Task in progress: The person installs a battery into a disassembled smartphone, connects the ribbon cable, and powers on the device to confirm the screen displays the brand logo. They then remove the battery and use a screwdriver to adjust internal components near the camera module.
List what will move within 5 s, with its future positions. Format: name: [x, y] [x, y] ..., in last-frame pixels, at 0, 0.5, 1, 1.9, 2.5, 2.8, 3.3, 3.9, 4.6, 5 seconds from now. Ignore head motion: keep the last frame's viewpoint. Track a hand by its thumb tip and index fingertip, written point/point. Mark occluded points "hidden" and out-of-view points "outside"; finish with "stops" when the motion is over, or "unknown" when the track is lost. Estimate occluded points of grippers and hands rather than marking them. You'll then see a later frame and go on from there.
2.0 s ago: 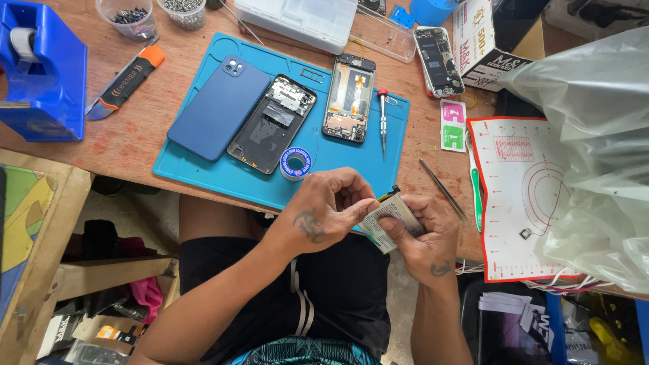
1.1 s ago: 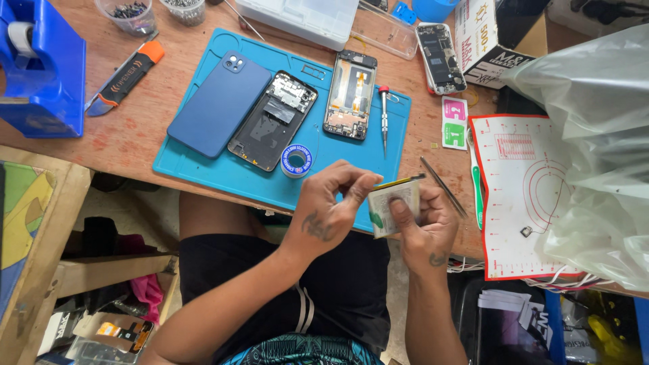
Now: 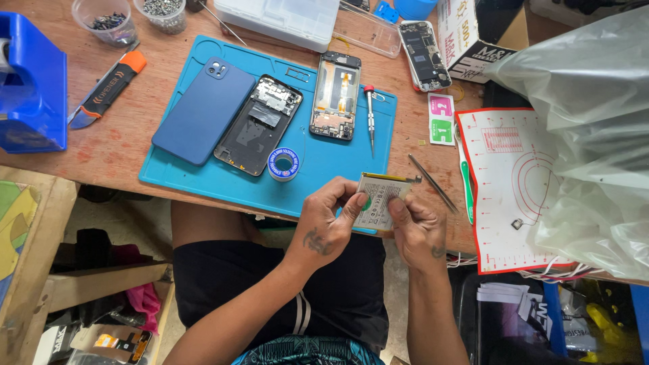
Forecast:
silver phone battery with green sticker: [382, 203] [381, 197] [413, 187] [421, 184] [396, 189] [369, 187] [358, 215] stops
opened black Vivo smartphone: [336, 96] [336, 96] [337, 98] [341, 98] [347, 90] [351, 92] [338, 182] [386, 184] [360, 140] [342, 130]
left hand: [368, 197]/[368, 198] [360, 190]/[357, 178] [330, 75]/[307, 71] [324, 83]/[314, 70] [332, 66]/[328, 64] [331, 60]/[323, 62] [340, 148]/[337, 146] [377, 117]/[365, 103] [361, 132]/[355, 124] [344, 124]/[338, 109]
right hand: [398, 203]/[385, 200] [388, 205]/[386, 198] [414, 197]/[417, 188] [416, 196]/[417, 188] [396, 194]/[403, 169] [375, 185]/[379, 160] [422, 146]/[420, 132] [402, 198]/[409, 164] [384, 212]/[381, 183] [417, 197]/[417, 188]

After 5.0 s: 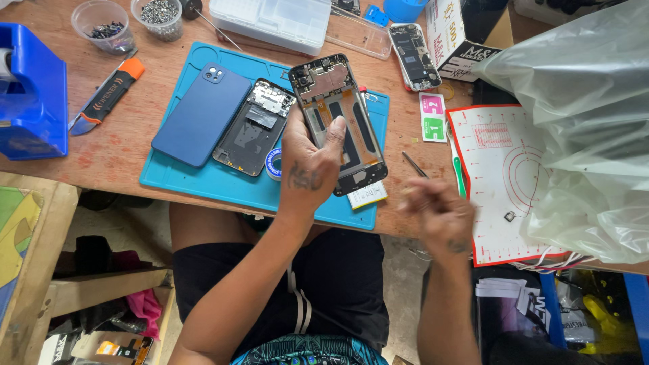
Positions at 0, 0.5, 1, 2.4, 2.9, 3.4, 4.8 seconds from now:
silver phone battery with green sticker: [367, 195] [367, 195] [347, 180] [317, 200] [314, 200] [317, 191] [309, 195]
opened black Vivo smartphone: [339, 125] [334, 163] [308, 182] [342, 189] [340, 189] [343, 186] [350, 197]
left hand: [340, 119]/[334, 104] [325, 166]/[328, 144] [301, 183]/[304, 156] [326, 190]/[334, 163] [325, 186]/[332, 160] [342, 195]/[339, 165] [343, 210]/[342, 175]
right hand: [413, 189]/[412, 181] [462, 163]/[470, 153] [352, 195]/[381, 161] [362, 218]/[360, 199] [366, 208]/[360, 199] [364, 202]/[368, 191] [367, 195]/[374, 185]

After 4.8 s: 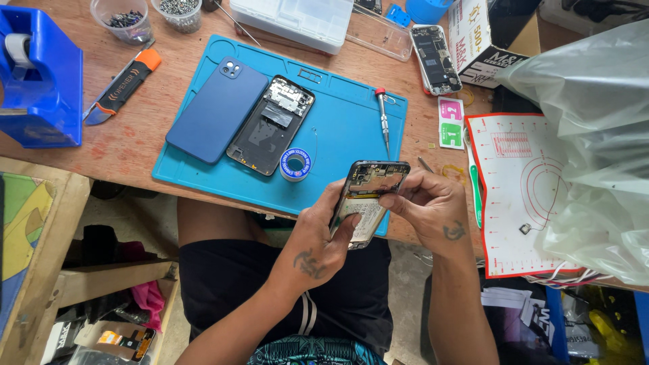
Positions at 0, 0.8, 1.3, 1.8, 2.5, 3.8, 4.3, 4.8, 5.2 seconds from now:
left hand: [360, 216]/[361, 180] [359, 219]/[360, 180] [362, 219]/[364, 185] [362, 220]/[363, 184] [371, 208]/[366, 196] [349, 187]/[355, 197] [351, 185]/[357, 194] [343, 181]/[357, 178] [348, 191]/[359, 182]
right hand: [383, 201]/[391, 191] [384, 199]/[393, 188] [388, 197]/[390, 183] [388, 199]/[390, 187] [383, 205]/[387, 196] [378, 201]/[385, 196] [380, 199]/[385, 193] [391, 214]/[386, 199] [387, 213]/[379, 205]

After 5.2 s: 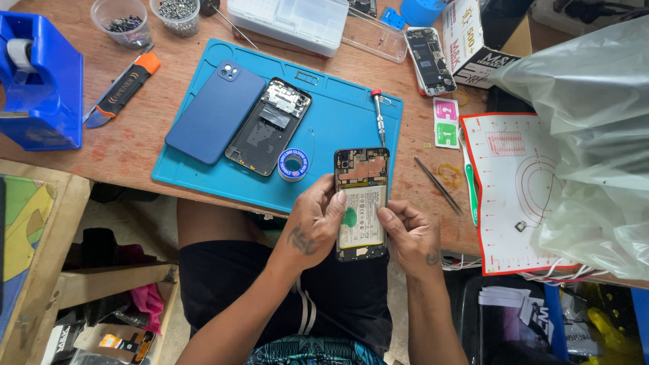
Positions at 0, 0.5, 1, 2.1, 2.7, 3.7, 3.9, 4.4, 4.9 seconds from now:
silver phone battery with green sticker: [362, 216] [384, 214] hidden hidden hidden hidden hidden hidden hidden
opened black Vivo smartphone: [362, 204] [378, 204] [366, 180] [370, 188] [370, 189] [368, 191] [369, 191] [369, 189] [372, 172]
left hand: [347, 190]/[358, 182] [379, 226]/[380, 178] [394, 202]/[356, 168] [395, 213]/[367, 174] [394, 214]/[364, 175] [391, 217]/[360, 175] [391, 217]/[360, 176] [392, 214]/[353, 172] [355, 186]/[350, 156]
right hand: [385, 212]/[377, 204] [395, 212]/[386, 192] [413, 201]/[406, 193] [400, 201]/[396, 196] [400, 201]/[395, 197] [397, 204]/[393, 201] [396, 203]/[392, 200] [397, 200]/[394, 199] [405, 186]/[395, 173]

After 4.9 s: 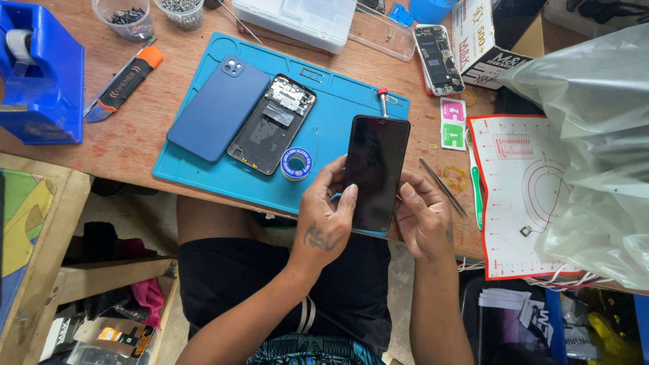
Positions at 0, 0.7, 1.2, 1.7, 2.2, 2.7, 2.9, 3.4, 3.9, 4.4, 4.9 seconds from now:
silver phone battery with green sticker: hidden hidden hidden hidden hidden [424, 136] [436, 146] hidden hidden hidden hidden
opened black Vivo smartphone: [374, 173] [387, 168] [386, 163] [390, 174] [399, 181] [444, 99] [460, 109] [453, 120] [400, 154] [380, 162] [373, 161]
left hand: [357, 187]/[352, 157] [366, 177]/[367, 167] [366, 172]/[367, 162] [368, 178]/[370, 165] [371, 184]/[378, 167] [348, 167]/[367, 161] [348, 168]/[366, 160] [349, 169]/[367, 160] [356, 171]/[365, 153] [354, 172]/[358, 168] [349, 167]/[352, 166]
right hand: [408, 188]/[398, 174] [402, 187]/[404, 172] [410, 186]/[400, 174] [404, 211]/[393, 184] [407, 226]/[384, 178] [352, 161]/[425, 152] [353, 167]/[430, 161] [365, 183]/[430, 167] [433, 178]/[384, 155] [412, 175]/[379, 166] [400, 186]/[382, 177]

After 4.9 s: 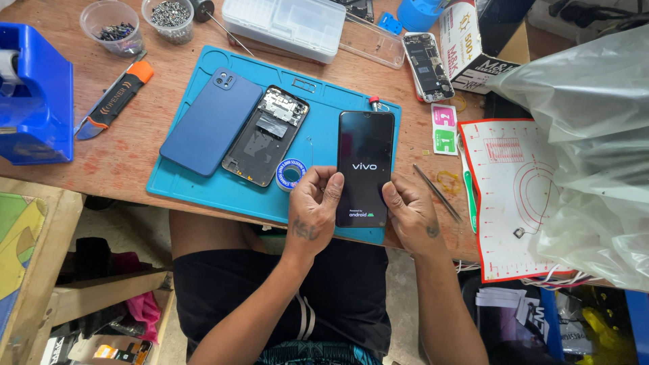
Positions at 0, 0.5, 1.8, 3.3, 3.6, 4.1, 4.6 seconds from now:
left hand: [341, 176]/[344, 175] [337, 172]/[342, 172] [337, 176]/[338, 174] [347, 184]/[348, 170] [347, 186]/[348, 174] [349, 187]/[351, 174] [340, 189]/[344, 178]
right hand: [393, 192]/[374, 183] [395, 192]/[376, 171] [361, 227]/[368, 174] [382, 202]/[378, 173] [381, 203]/[376, 175] [383, 203]/[378, 174] [378, 205]/[372, 179]

